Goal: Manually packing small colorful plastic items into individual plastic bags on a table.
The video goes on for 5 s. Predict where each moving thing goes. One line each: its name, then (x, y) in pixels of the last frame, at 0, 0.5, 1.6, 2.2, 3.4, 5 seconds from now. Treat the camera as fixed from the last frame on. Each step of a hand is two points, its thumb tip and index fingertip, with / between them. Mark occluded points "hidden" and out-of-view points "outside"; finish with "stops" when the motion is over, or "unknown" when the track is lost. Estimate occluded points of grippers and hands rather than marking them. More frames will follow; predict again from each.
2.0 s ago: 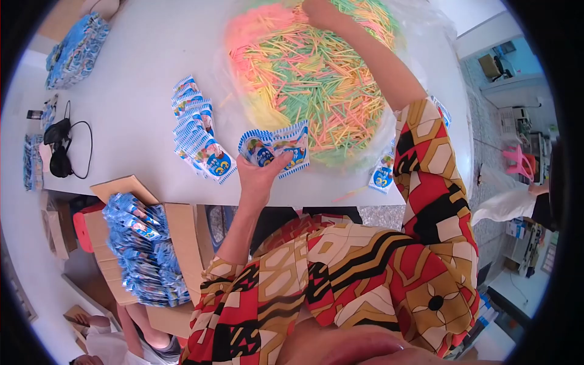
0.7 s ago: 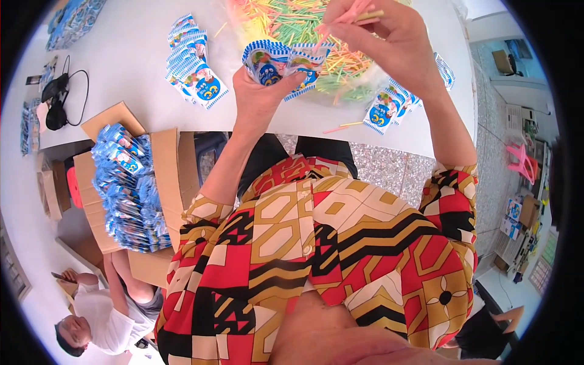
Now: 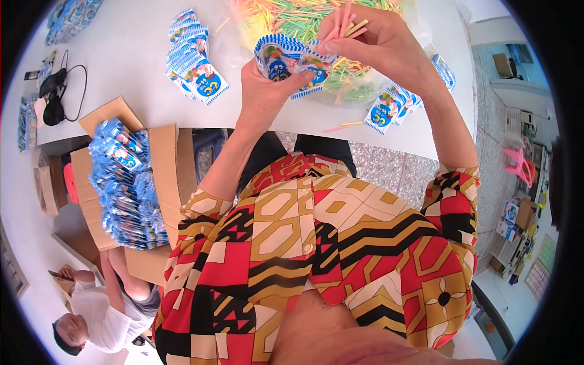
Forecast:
stack of blue-and-white bags: (276, 57) (274, 53) (260, 72) (249, 73) (257, 77) (282, 84)
blue-and-white printed bag: (313, 70) (316, 64) (299, 74) (290, 81) (297, 83) (314, 91)
left hand: (312, 73)/(303, 58) (314, 70)/(304, 52) (297, 81)/(283, 65) (285, 71)/(269, 48) (292, 87)/(283, 72) (312, 95)/(303, 82)
right hand: (346, 54)/(348, 46) (338, 24)/(328, 22) (351, 115)/(342, 108) (349, 104)/(344, 97) (343, 65)/(339, 53) (324, 89)/(309, 64)

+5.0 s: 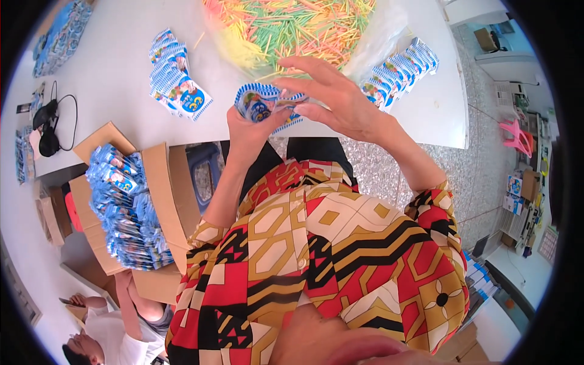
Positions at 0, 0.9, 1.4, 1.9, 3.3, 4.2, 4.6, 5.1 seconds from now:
stack of blue-and-white bags: (255, 102) (243, 93) (249, 88) hidden (260, 76) (182, 150) (186, 113) (214, 93)
blue-and-white printed bag: (288, 108) (284, 94) (290, 92) hidden (295, 88) (180, 101) (169, 105) (169, 105)
blue-and-white printed bag: hidden hidden hidden hidden hidden hidden (205, 113) (249, 94)
bunch of orange and yellow sticks: hidden hidden (342, 28) (333, 47) hidden hidden hidden hidden
left hand: (287, 111)/(277, 98) (277, 101)/(266, 86) (283, 97)/(272, 83) unknown
right hand: (299, 105)/(281, 80) (318, 16)/(317, 11) (341, 13)/(337, 16) (336, 60)/(333, 57) (323, 62)/(311, 53) (187, 76)/(186, 74) (202, 86)/(205, 82) (258, 76)/(258, 67)

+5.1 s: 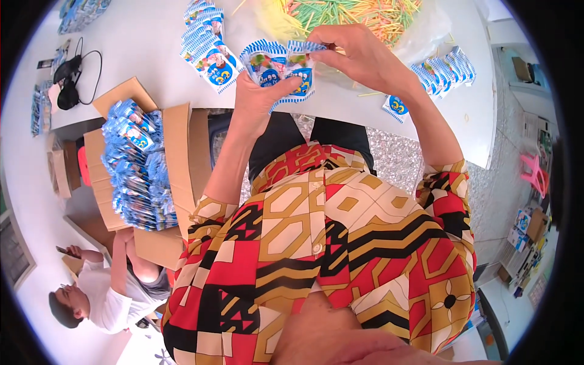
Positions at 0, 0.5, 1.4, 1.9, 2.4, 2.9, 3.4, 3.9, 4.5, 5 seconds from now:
stack of blue-and-white bags: (265, 64) (272, 63) (277, 55) (268, 57) (268, 54) (269, 55) (272, 48) (285, 49) (293, 51) (303, 57)
blue-and-white printed bag: (300, 70) (309, 70) (313, 58) (307, 61) (309, 60) (311, 61) (315, 55) (322, 61) (329, 71) (331, 86)
bunch of mostly yellow sticks: hidden hidden hidden hidden hidden outside outside (372, 60) (378, 72) (369, 88)
left hand: (298, 80)/(288, 59) (315, 79)/(301, 59) (317, 69)/(305, 50) (309, 72)/(296, 49) (310, 71)/(297, 47) (313, 72)/(300, 47) (314, 66)/(302, 47) (323, 72)/(314, 52) (329, 82)/(322, 58) (332, 89)/(328, 65)
right hand: (312, 54)/(313, 46) (325, 68)/(324, 50) outside outside outside outside outside (356, 52)/(345, 44) (367, 72)/(358, 66) (370, 86)/(359, 82)

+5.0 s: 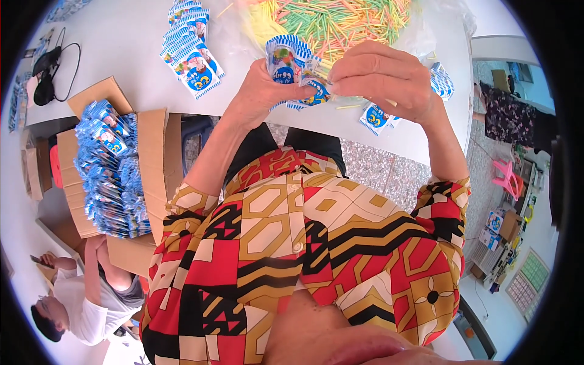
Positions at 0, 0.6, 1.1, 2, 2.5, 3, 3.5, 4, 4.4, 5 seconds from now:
stack of blue-and-white bags: (286, 59) (285, 59) (271, 48) (191, 115) (217, 79) (236, 70) (245, 69) (280, 73) (290, 65) (295, 66)
blue-and-white printed bag: (314, 87) (321, 76) (315, 55) (206, 62) (198, 74) stops
blue-and-white printed bag: hidden hidden hidden hidden (239, 87) (273, 75) (280, 77) (308, 78) (318, 78) (322, 75)
bunch of mostly yellow sticks: (351, 89) (345, 44) hidden hidden hidden hidden hidden hidden hidden hidden
left hand: (313, 91)/(310, 69) (314, 87)/(308, 67) (311, 71)/(304, 50) (203, 106)/(201, 99) (247, 83)/(239, 71) (271, 86)/(259, 66) (282, 86)/(271, 70) (304, 90)/(299, 78) (314, 85)/(307, 71) (318, 87)/(312, 72)
right hand: (352, 87)/(343, 83) (342, 50)/(334, 38) (359, 31)/(337, 10) (212, 52)/(210, 45) (243, 71)/(252, 71) (289, 66)/(285, 51) (298, 78)/(301, 67) (333, 90)/(325, 82) (344, 88)/(334, 77) (331, 77)/(336, 75)

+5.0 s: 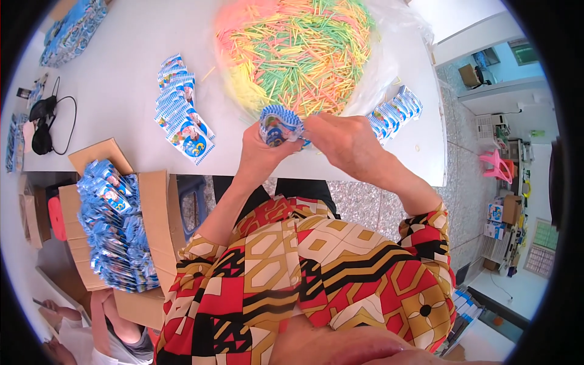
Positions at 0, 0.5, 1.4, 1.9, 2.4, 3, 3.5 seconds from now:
stack of blue-and-white bags: (278, 126) (258, 114) (242, 122) (247, 123) (253, 119) (260, 115) (262, 113)
blue-and-white printed bag: (303, 133) (290, 118) (277, 127) (280, 129) (287, 125) (294, 121) (292, 121)
bunch of green and yellow sticks: hidden hidden hidden hidden (339, 61) (355, 84) (332, 122)
left hand: (301, 143)/(294, 129) (289, 130)/(282, 112) (278, 138)/(268, 117) (282, 139)/(273, 117) unknown
right hand: (311, 135)/(316, 133) (307, 74)/(306, 67) (304, 54)/(298, 45) (301, 51)/(301, 47) (333, 64)/(330, 64) (355, 98)/(358, 91) (315, 118)/(313, 113)

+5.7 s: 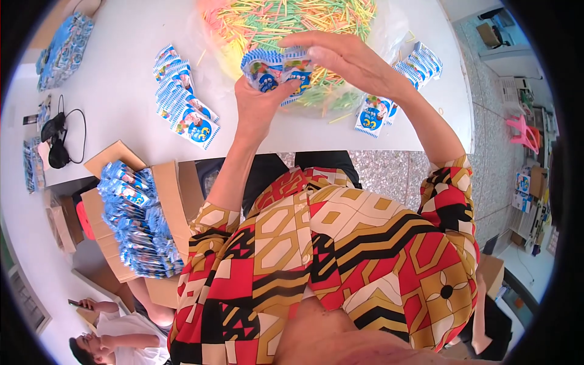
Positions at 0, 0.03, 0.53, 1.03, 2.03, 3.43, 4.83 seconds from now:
stack of blue-and-white bags: (262, 70) (258, 72) (236, 94) (233, 97) (252, 87) (251, 89) (208, 166)
blue-and-white printed bag: (297, 73) (294, 73) (271, 89) (269, 92) (287, 85) (290, 91) (220, 120)
bunch of mostly green sticks: hidden hidden hidden (281, 7) (301, 49) (292, 51) hidden
left hand: (296, 82)/(285, 67) (293, 84)/(282, 68) (271, 102)/(257, 85) (272, 103)/(257, 86) (287, 97)/(277, 84) (289, 99)/(278, 80) (217, 160)/(219, 154)
right hand: (317, 41)/(292, 31) (318, 36)/(294, 28) (298, 12)/(291, 8) (293, 13)/(293, 12) (314, 57)/(304, 49) (300, 70)/(275, 64) (219, 101)/(217, 99)

